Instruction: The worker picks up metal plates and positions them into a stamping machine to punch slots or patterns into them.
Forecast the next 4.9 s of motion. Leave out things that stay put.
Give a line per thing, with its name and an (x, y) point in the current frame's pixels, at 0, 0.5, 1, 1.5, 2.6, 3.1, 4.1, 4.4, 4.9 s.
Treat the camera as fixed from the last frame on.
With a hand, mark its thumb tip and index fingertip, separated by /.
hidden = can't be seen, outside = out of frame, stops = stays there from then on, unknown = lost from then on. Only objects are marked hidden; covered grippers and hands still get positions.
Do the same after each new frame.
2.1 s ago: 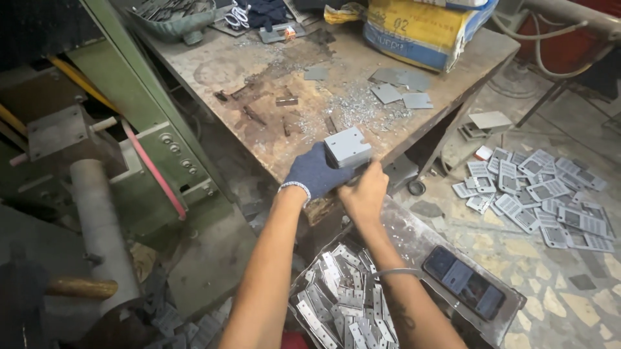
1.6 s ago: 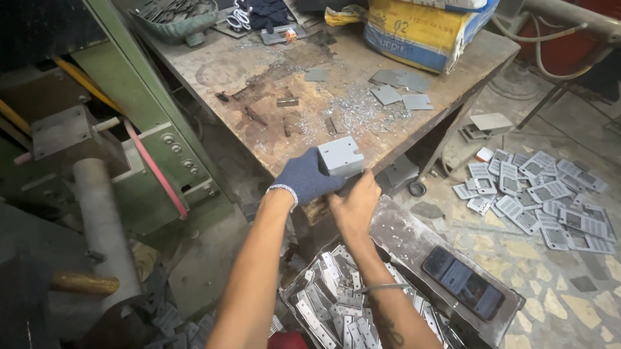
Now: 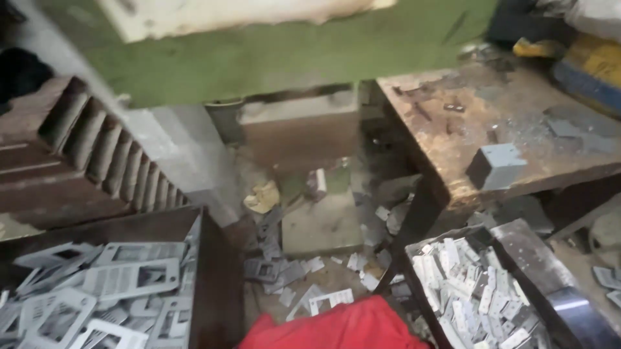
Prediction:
slotted gray metal plate with window: (173, 325) (173, 325) outside (111, 339) (347, 312) (356, 272) (321, 247) (311, 245) (298, 241)
small metal hinge with holes: hidden hidden hidden hidden (358, 290) (382, 265) (348, 271) (339, 268) (326, 258)

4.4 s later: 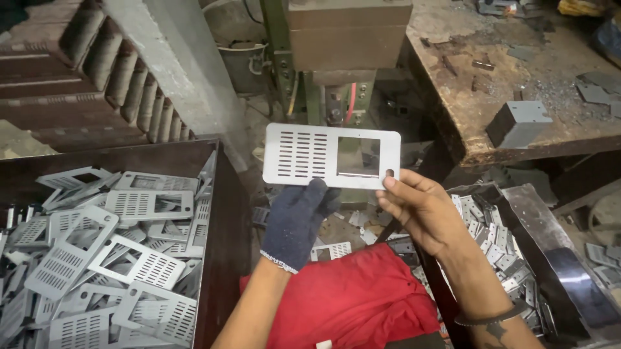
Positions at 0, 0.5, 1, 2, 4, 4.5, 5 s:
slotted gray metal plate with window: (332, 156) (320, 148) (311, 102) (303, 106) (261, 129) hidden hidden
small metal hinge with holes: (358, 175) (348, 163) (341, 114) hidden hidden hidden hidden
small gray notched plate: (529, 111) (529, 111) (529, 111) (529, 111) (532, 113) (530, 113) (440, 127)
left hand: (316, 184)/(322, 176) (306, 178)/(313, 174) (299, 129)/(299, 128) (269, 122)/(272, 116) (258, 149)/(265, 142) unknown
right hand: (391, 181)/(384, 178) (386, 167)/(381, 165) (378, 116)/(374, 118) (376, 106)/(377, 113) (512, 121)/(540, 118) (517, 122)/(564, 113) (446, 142)/(484, 111)

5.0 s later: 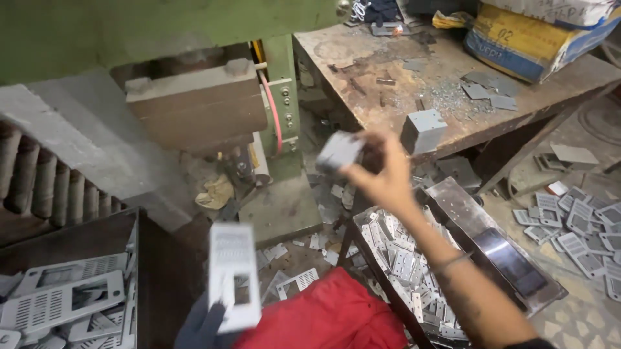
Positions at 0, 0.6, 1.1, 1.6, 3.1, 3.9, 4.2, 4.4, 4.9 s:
slotted gray metal plate with window: hidden (260, 228) (257, 246) (256, 247) (230, 173) (221, 179) (226, 176) (228, 176) (231, 164)
small metal hinge with holes: hidden hidden (247, 255) (246, 258) (220, 174) (214, 173) hidden hidden hidden
small gray notched plate: (340, 152) (268, 245) (264, 264) (262, 266) (240, 180) (231, 173) (236, 168) (238, 169) (239, 158)
right hand: (343, 168)/(367, 133) (294, 251)/(300, 205) (287, 243)/(284, 233) (287, 243)/(285, 234) (271, 154)/(266, 148) (261, 144)/(264, 139) (268, 138)/(268, 132) (269, 138)/(267, 130) (269, 132)/(267, 126)

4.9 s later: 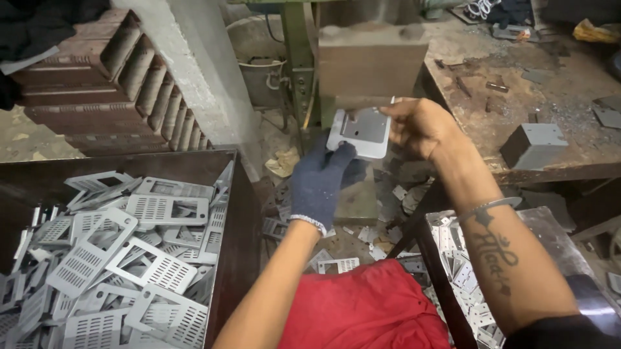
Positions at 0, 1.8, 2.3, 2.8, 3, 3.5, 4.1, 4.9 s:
slotted gray metal plate with window: (360, 129) (157, 328) stops
slotted gray metal plate with window: (167, 315) (102, 176) (169, 206) (283, 204) (325, 224) (336, 231) (351, 214) (338, 188)
small metal hinge with holes: hidden hidden hidden hidden hidden (454, 229) (373, 227) (361, 205)
left hand: (347, 151)/(347, 142) (112, 236)/(99, 214) (155, 216)/(168, 196) (271, 215)/(281, 204) (314, 242)/(321, 229) (331, 246)/(337, 232) (354, 240)/(357, 228) (330, 212)/(331, 199)

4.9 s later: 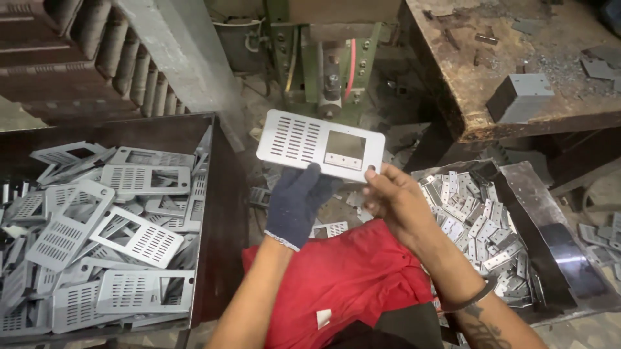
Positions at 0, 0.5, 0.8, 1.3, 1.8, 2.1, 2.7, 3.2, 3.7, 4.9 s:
slotted gray metal plate with window: (320, 145) (313, 133) (312, 102) (318, 65) (318, 66) (314, 68) (320, 66) (330, 66) (331, 65) (308, 64)
small metal hinge with holes: (343, 161) (338, 150) (338, 120) (339, 71) hidden hidden hidden (350, 75) (349, 77) hidden
left hand: (312, 169)/(313, 157) (300, 159)/(308, 154) (299, 126)/(302, 117) (302, 71)/(306, 76) (290, 75)/(298, 79) (273, 70)/(284, 80) (302, 89)/(292, 73) (289, 64)/(297, 77) (291, 66)/(301, 69) (267, 59)/(277, 58)
right hand: (370, 175)/(363, 172) (372, 161)/(368, 160) (376, 127)/(372, 128) (374, 74)/(382, 80) (377, 75)/(377, 79) (372, 76)/(374, 81) (376, 74)/(383, 81) (385, 80)/(386, 86) (391, 86)/(386, 87) (364, 83)/(364, 83)

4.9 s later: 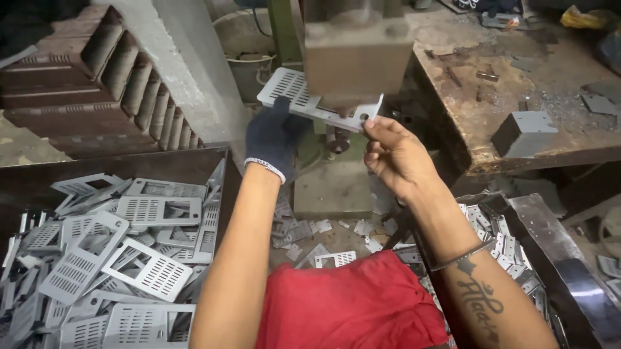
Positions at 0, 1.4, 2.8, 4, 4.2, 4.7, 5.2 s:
slotted gray metal plate with window: (318, 103) (339, 180) (339, 180) (339, 180) (339, 180) (339, 180) hidden
slotted gray metal plate with window: hidden hidden hidden (338, 216) (299, 188) (321, 202) (338, 197)
small gray notched plate: (534, 122) (549, 121) (533, 123) stops
small metal hinge with holes: hidden hidden hidden hidden hidden (463, 212) (359, 211)
left hand: (281, 101)/(290, 99) (267, 301)/(265, 300) (64, 289)/(52, 282) (326, 216)/(332, 214) (288, 202)/(295, 195) (320, 226)/(320, 207) (340, 224)/(341, 211)
right hand: (373, 124)/(373, 123) (528, 134)/(571, 126) (464, 170)/(491, 158) (347, 203)/(338, 199) (413, 189)/(409, 187) (454, 207)/(459, 208) (371, 218)/(373, 213)

